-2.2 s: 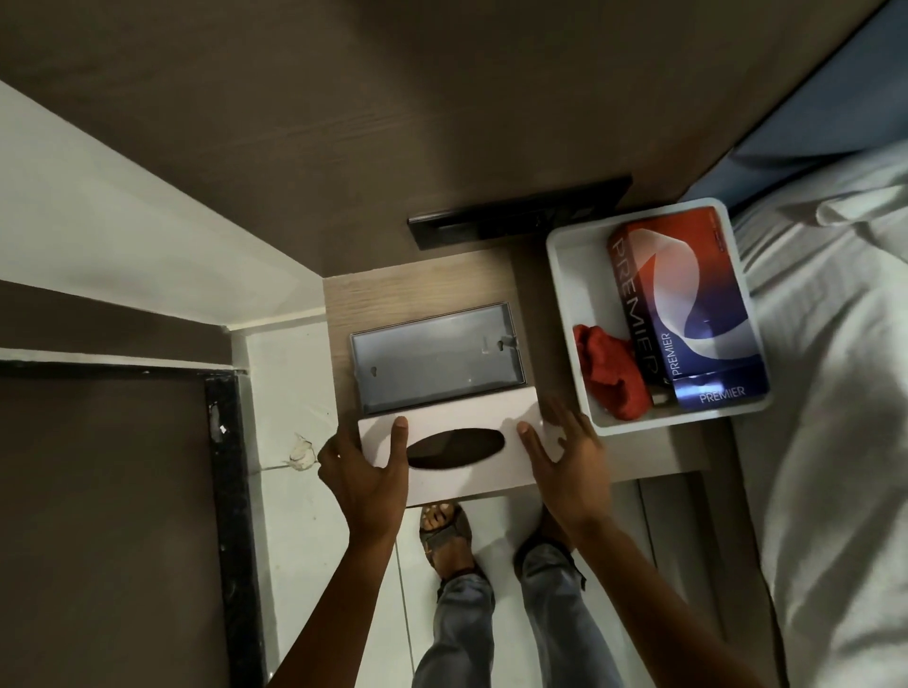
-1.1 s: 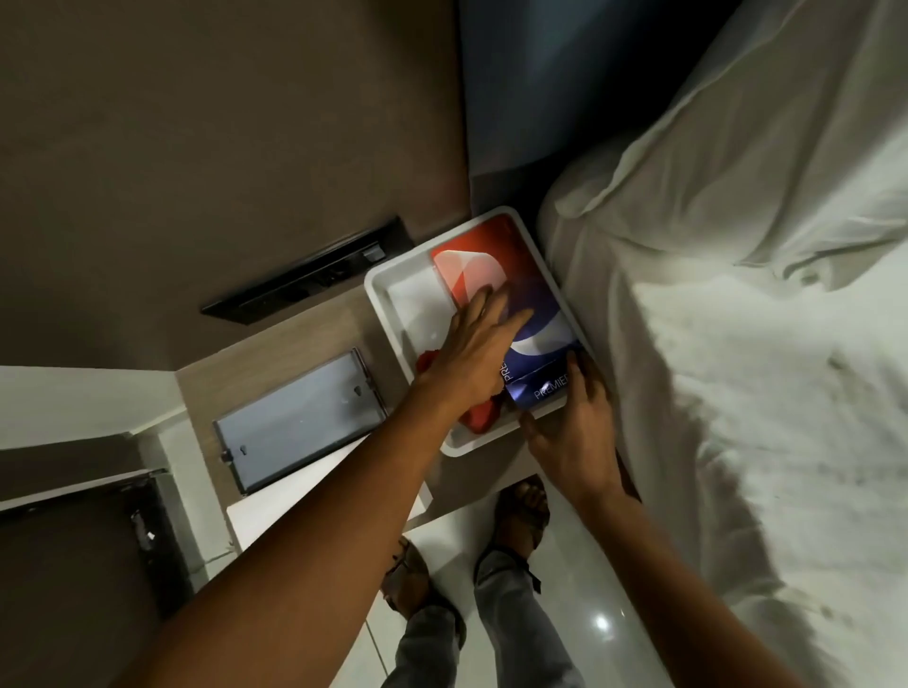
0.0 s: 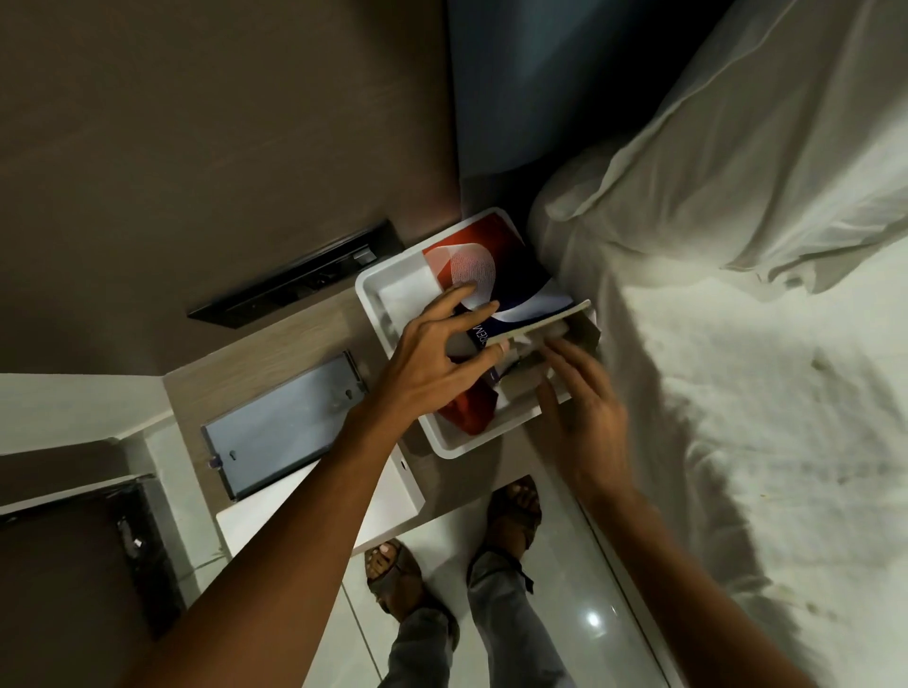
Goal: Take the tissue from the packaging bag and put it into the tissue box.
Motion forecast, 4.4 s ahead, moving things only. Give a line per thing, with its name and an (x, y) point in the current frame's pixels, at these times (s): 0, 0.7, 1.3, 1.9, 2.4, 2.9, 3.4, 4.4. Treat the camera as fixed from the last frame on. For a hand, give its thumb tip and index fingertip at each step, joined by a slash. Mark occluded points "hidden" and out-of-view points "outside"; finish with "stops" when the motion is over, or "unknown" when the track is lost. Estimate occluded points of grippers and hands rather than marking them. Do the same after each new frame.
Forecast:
red and blue Premier tissue package: (504, 298) (499, 292) (499, 286) (499, 288) (487, 294) (493, 313) stops
stack of white tissues: hidden hidden hidden (508, 358) (207, 508) (10, 536) (80, 487) (139, 456)
left hand: (500, 344)/(489, 302) (489, 332)/(487, 297) (487, 312)/(487, 294) (492, 326)/(485, 290) (429, 369)/(441, 326) (225, 468)/(255, 442) (217, 449)/(222, 442) (236, 445)/(235, 463)
right hand: (542, 385)/(543, 349) (528, 354)/(512, 347) (537, 350)/(523, 327) (592, 386)/(583, 374) (540, 423)/(515, 410) (345, 405)/(343, 399) (304, 404)/(316, 395) (331, 404)/(343, 388)

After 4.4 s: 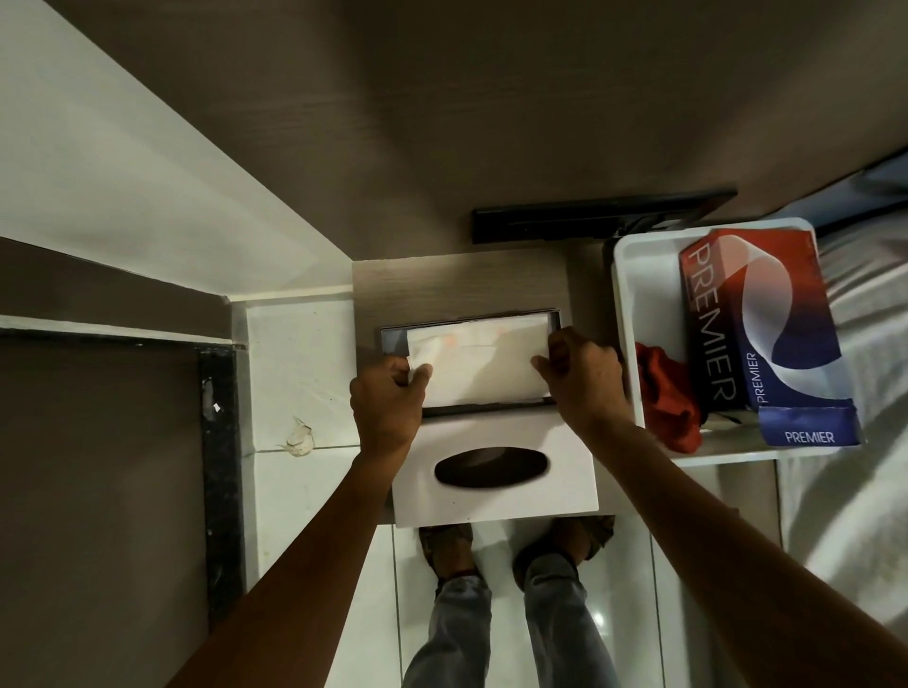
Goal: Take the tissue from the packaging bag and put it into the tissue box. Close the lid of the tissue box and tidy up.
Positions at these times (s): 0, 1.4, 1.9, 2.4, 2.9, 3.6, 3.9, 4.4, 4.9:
white tissue box lid with oval slot: (492, 467) (492, 467) (497, 401) (485, 365) (481, 361) (475, 359) (474, 360) (485, 362) (481, 363)
left hand: (426, 364)/(417, 382) (421, 471)/(399, 458) (418, 407)/(396, 390) (410, 362)/(392, 360) (410, 360)/(395, 355) (401, 370)/(371, 346) (414, 368)/(378, 353) (419, 369)/(399, 360) (416, 375)/(394, 365)
right hand: (537, 360)/(549, 347) (572, 453)/(590, 432) (588, 386)/(606, 362) (564, 347)/(587, 328) (557, 342)/(582, 322) (547, 346)/(577, 321) (543, 346)/(569, 320) (546, 348)/(582, 326) (549, 349)/(579, 322)

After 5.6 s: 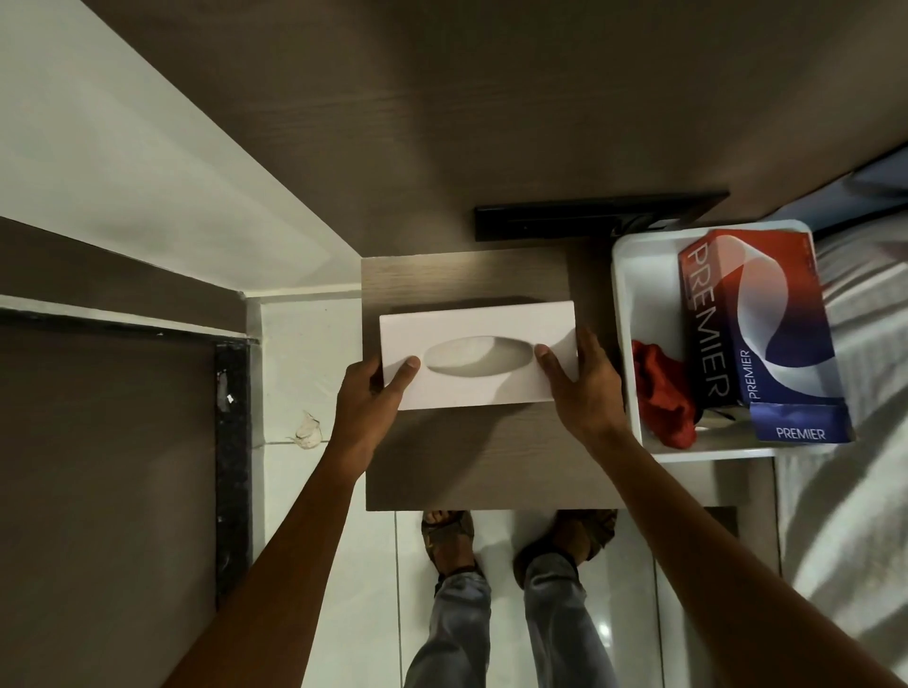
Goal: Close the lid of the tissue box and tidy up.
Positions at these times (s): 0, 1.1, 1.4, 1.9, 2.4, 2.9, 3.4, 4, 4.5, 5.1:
left hand: (412, 361)/(398, 358) (413, 359)/(398, 357) (414, 352)/(400, 346) (416, 351)/(400, 350) (416, 352)/(399, 350) (415, 354)/(396, 348) (422, 386)/(390, 344) (421, 371)/(391, 331) (432, 367)/(393, 322) (430, 374)/(382, 329)
right hand: (541, 347)/(571, 319) (542, 344)/(570, 321) (543, 343)/(573, 322) (543, 342)/(571, 318) (543, 344)/(571, 318) (541, 347)/(575, 312) (474, 347)/(488, 342) (481, 356)/(483, 340) (484, 356)/(492, 361) (508, 392)/(514, 359)

